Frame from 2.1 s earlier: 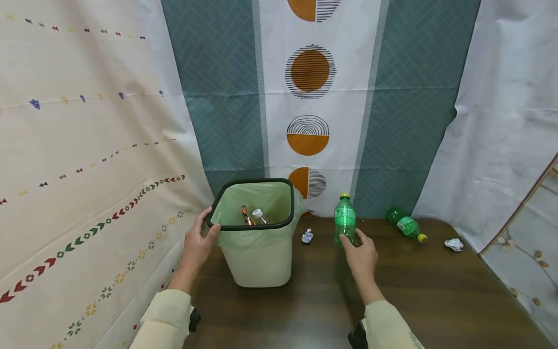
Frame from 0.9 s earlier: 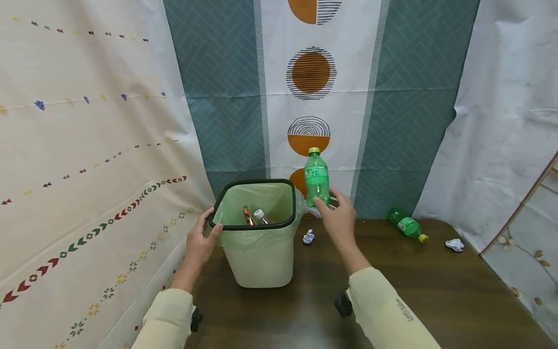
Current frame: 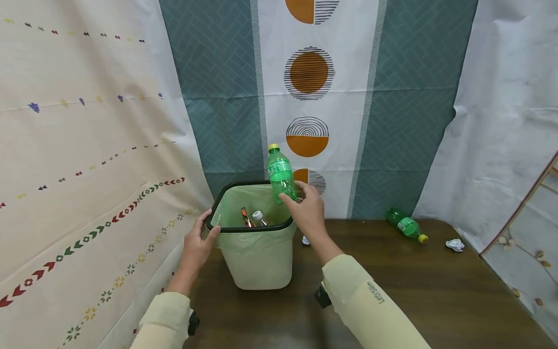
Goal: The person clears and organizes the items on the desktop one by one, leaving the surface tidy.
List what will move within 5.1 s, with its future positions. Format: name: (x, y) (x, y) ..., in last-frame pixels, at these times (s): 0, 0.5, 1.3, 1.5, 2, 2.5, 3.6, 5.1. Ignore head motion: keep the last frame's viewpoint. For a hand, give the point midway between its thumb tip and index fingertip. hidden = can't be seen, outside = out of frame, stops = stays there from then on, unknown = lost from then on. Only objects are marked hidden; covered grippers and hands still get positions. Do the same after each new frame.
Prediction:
right hand: (284, 188) (284, 186) (320, 188) (335, 192) (375, 201) (425, 224) (463, 233) unknown

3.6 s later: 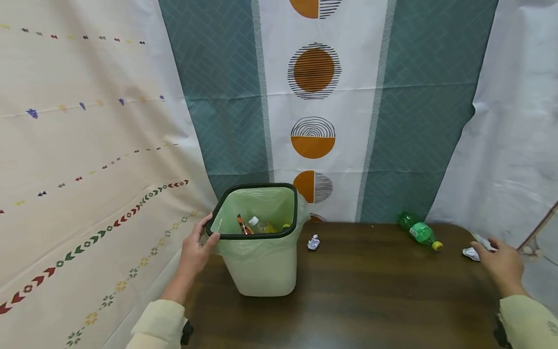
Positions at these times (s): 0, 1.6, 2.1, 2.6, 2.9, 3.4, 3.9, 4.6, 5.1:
crumpled white paper ball: (471, 254) hidden hidden hidden (472, 253) (464, 247) (455, 240) (416, 208) (384, 194)

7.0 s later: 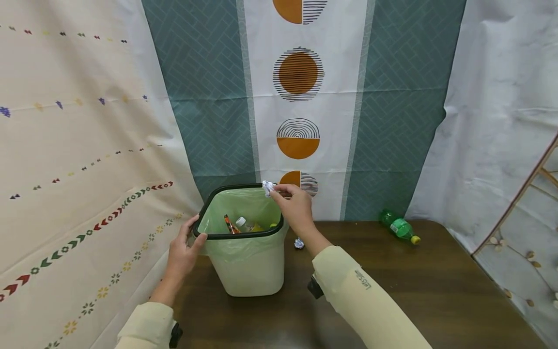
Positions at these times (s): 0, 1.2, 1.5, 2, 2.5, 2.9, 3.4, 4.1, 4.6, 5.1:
right hand: (269, 191) (285, 185) (296, 185) (316, 187) (335, 192) (354, 198) (383, 206) (412, 215) (422, 226) (427, 234)

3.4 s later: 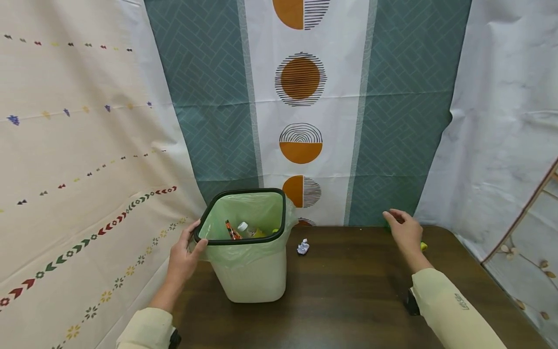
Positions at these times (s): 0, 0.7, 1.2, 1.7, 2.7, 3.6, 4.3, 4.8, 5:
green plastic bottle with yellow cap: (404, 232) (404, 232) (404, 232) (404, 232) (404, 232) (409, 233) (392, 220) (364, 194) (351, 185)
right hand: (387, 211) (417, 221) (428, 232) (433, 240) (423, 247) (429, 244) (412, 231) (385, 206) (372, 199)

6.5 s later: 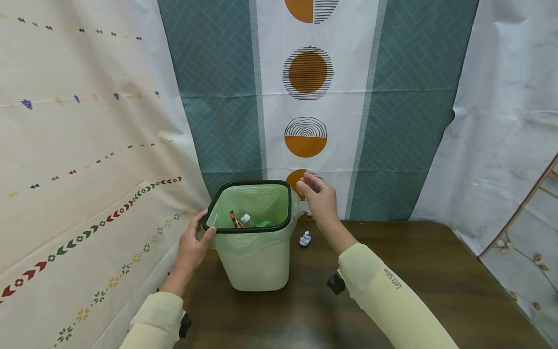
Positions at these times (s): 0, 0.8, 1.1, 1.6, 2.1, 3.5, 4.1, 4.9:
crumpled white paper ball: (305, 238) (305, 238) (305, 238) (305, 238) (305, 238) (304, 239) (305, 240) (319, 231)
right hand: (298, 178) (316, 185) (322, 193) (325, 208) (319, 225) (304, 235) (305, 242) (319, 231)

